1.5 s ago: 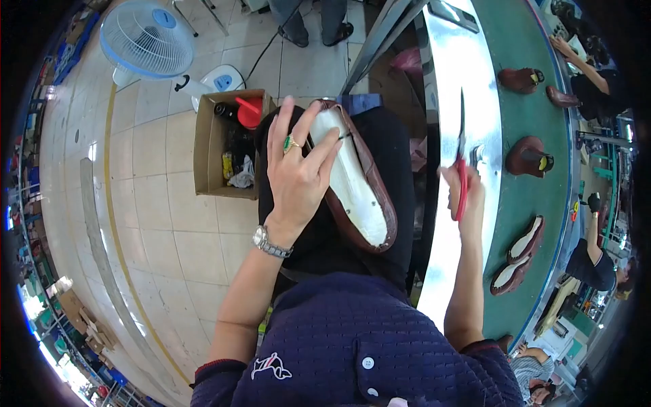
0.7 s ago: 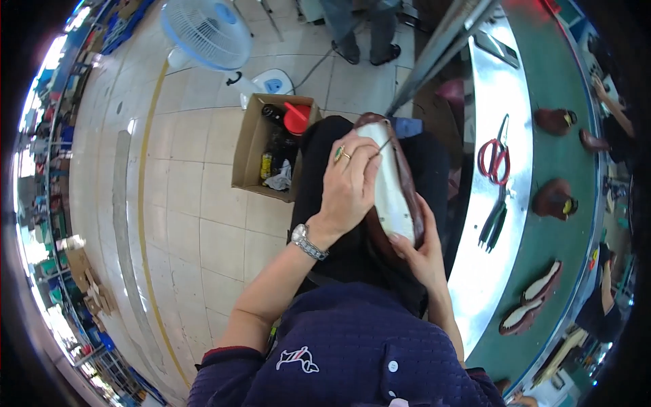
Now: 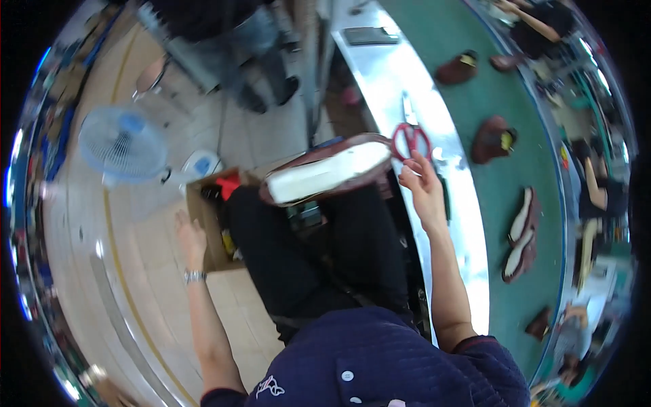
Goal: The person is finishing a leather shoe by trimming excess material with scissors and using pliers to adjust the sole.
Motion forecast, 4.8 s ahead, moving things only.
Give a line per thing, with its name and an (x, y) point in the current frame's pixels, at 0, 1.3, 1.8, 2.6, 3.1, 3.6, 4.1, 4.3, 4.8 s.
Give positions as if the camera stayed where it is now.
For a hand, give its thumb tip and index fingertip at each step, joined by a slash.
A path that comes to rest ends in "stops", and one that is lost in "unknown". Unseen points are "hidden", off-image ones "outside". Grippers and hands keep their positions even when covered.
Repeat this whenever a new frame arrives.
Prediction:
green-handled lasting pliers: (444, 193) (389, 168) (384, 157) (380, 135) (384, 141) (369, 142) (358, 141) (346, 148) (329, 137)
brown leather ankle boot: (328, 171) (345, 159) (345, 163) (339, 167) (343, 163) (345, 163) (344, 160) (345, 156) (339, 159)
left hand: (192, 220)/(183, 211) (350, 126)/(343, 122) (357, 182)/(344, 132) (356, 182)/(350, 147) (358, 179)/(350, 146) (357, 176)/(353, 147) (336, 178)/(326, 143) (335, 179)/(330, 147) (314, 186)/(303, 150)
right hand: (405, 170)/(412, 153) (390, 177)/(380, 157) (389, 179)/(383, 141) (395, 156)/(389, 122) (395, 155)/(388, 122) (383, 163)/(373, 126) (377, 161)/(364, 119) (367, 171)/(354, 132) (349, 166)/(342, 120)

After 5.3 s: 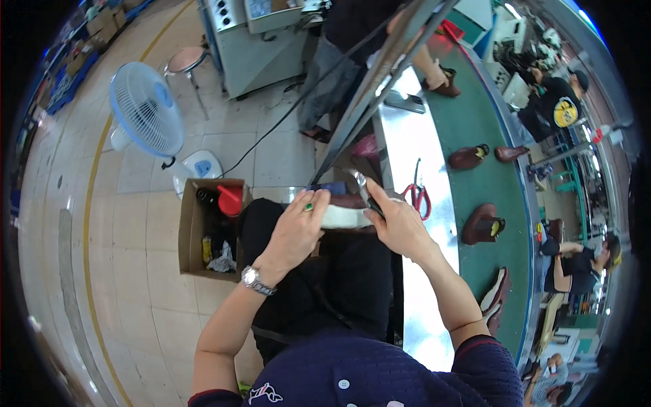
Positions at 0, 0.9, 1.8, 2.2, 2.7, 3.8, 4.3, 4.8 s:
green-handled lasting pliers: (365, 193) (316, 263) (292, 225) (303, 231) (296, 251) (284, 291) (320, 235) (377, 300)
brown leather ankle boot: (344, 212) (312, 257) (315, 266) (311, 265) (314, 261) (308, 258) (305, 265) (321, 271)
left hand: (320, 228)/(325, 190) (283, 267)/(280, 265) (302, 239)/(300, 220) (305, 249)/(299, 223) (305, 268)/(301, 246) (306, 298)/(284, 255) (313, 255)/(306, 235) (329, 315)/(309, 242)
right hand: (370, 212)/(370, 177) (340, 284)/(320, 251) (328, 240)/(291, 210) (333, 242)/(301, 213) (325, 265)/(293, 236) (331, 294)/(286, 273) (337, 261)/(317, 225) (374, 312)/(368, 306)

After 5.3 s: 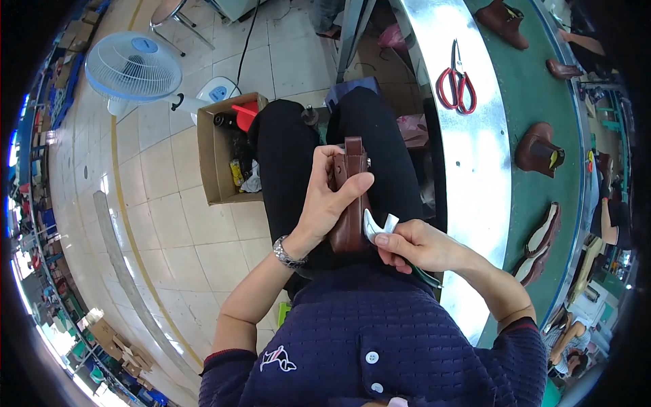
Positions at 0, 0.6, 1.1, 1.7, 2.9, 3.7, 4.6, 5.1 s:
green-handled lasting pliers: (387, 234) (389, 210) (476, 181) (477, 187) stops
brown leather ankle boot: (351, 198) (350, 182) (353, 193) (403, 167) (540, 204) stops
brown leather ankle boot: (538, 150) (538, 150) (538, 150) (538, 150) (540, 159) (467, 162) (361, 173) (350, 196)
left hand: (369, 178)/(348, 154) (369, 152)/(354, 151) (387, 258)/(334, 122) (521, 144)/(464, 51) (453, 147)/(457, 130) (413, 212)/(436, 109) (359, 238)/(341, 152) (372, 186)/(334, 125)
right hand: (377, 237)/(389, 265) (373, 220)/(403, 242) (475, 194)/(483, 178) (416, 204)/(448, 172) (529, 164)/(535, 165) (544, 89)/(541, 133) (376, 186)/(368, 113) (361, 217)/(350, 139)

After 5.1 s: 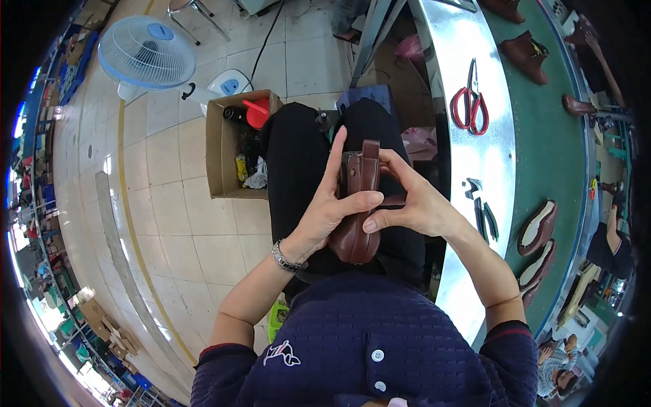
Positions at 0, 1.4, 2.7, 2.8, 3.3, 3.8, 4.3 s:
green-handled lasting pliers: (480, 208) (479, 205) (360, 107) (362, 106) (334, 64) (320, 92) (426, 116)
brown leather ankle boot: (357, 206) (310, 177) (342, 165) (341, 164) (334, 163) (339, 166) (333, 170)
left hand: (380, 198)/(348, 133) (291, 136)/(308, 138) (324, 104)/(329, 88) (324, 102)/(330, 90) (317, 106)/(321, 87) (320, 112)/(325, 85) (324, 86)/(337, 78)
right hand: (367, 227)/(363, 149) (488, 207)/(475, 193) (384, 150)/(372, 105) (389, 150)/(374, 104) (378, 125)/(344, 61) (364, 132)/(340, 79) (416, 149)/(435, 103)

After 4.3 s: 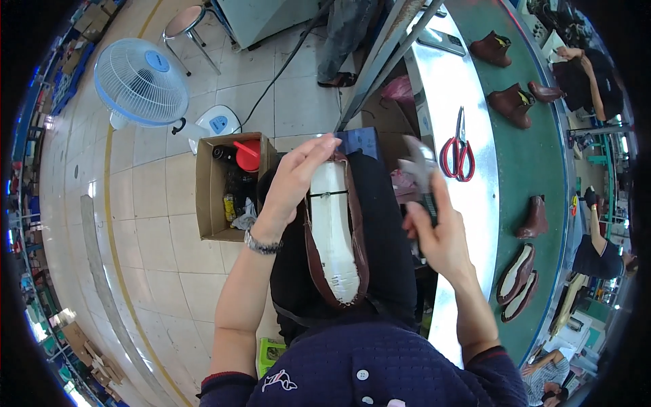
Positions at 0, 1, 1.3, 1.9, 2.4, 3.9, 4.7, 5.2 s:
red-handled scissors: (459, 148) (423, 223) (361, 283) (376, 276) (439, 246) (466, 131) stops
green-handled lasting pliers: (425, 185) (463, 239) (463, 239) (463, 239) (463, 239) (481, 228) (444, 158) (437, 167)
brown leather ankle boot: (335, 230) (334, 230) (338, 228) (334, 227) (337, 229) (382, 159) (377, 147) (377, 157)
left hand: (327, 150)/(338, 139) (326, 228)/(308, 211) (317, 229)/(311, 205) (314, 228)/(309, 204) (327, 194)/(325, 181) (400, 153)/(400, 128) (390, 179)/(382, 134) (388, 184)/(383, 136)
right hand: (412, 209)/(430, 164) (438, 246)/(414, 229) (406, 284)/(366, 294) (393, 254)/(361, 292) (434, 234)/(431, 242) (484, 220)/(478, 211) (419, 173)/(405, 141) (420, 194)/(421, 156)

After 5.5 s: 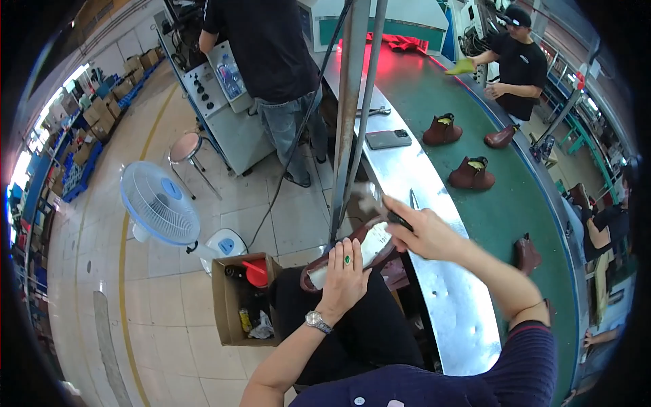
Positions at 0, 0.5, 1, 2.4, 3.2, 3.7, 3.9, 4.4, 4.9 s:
green-handled lasting pliers: (384, 211) (378, 222) (377, 237) (358, 240) (347, 236) (339, 254) (331, 256) (352, 311) (307, 332)
brown leather ankle boot: (351, 254) (350, 255) (353, 254) (344, 253) (344, 257) (351, 253) (353, 256) (332, 311) (331, 310)
left hand: (368, 270)/(354, 241) (366, 265)/(354, 240) (367, 264)/(359, 243) (355, 267)/(349, 245) (340, 276)/(330, 249) (340, 276)/(330, 255) (337, 279)/(332, 260) (336, 315)/(310, 291) (316, 314)/(316, 309)
right hand: (394, 246)/(378, 215) (388, 240)/(382, 214) (393, 250)/(380, 221) (384, 248)/(372, 212) (370, 252)/(365, 212) (364, 266)/(349, 233) (365, 271)/(352, 238) (383, 313)/(373, 285) (362, 324)/(334, 300)

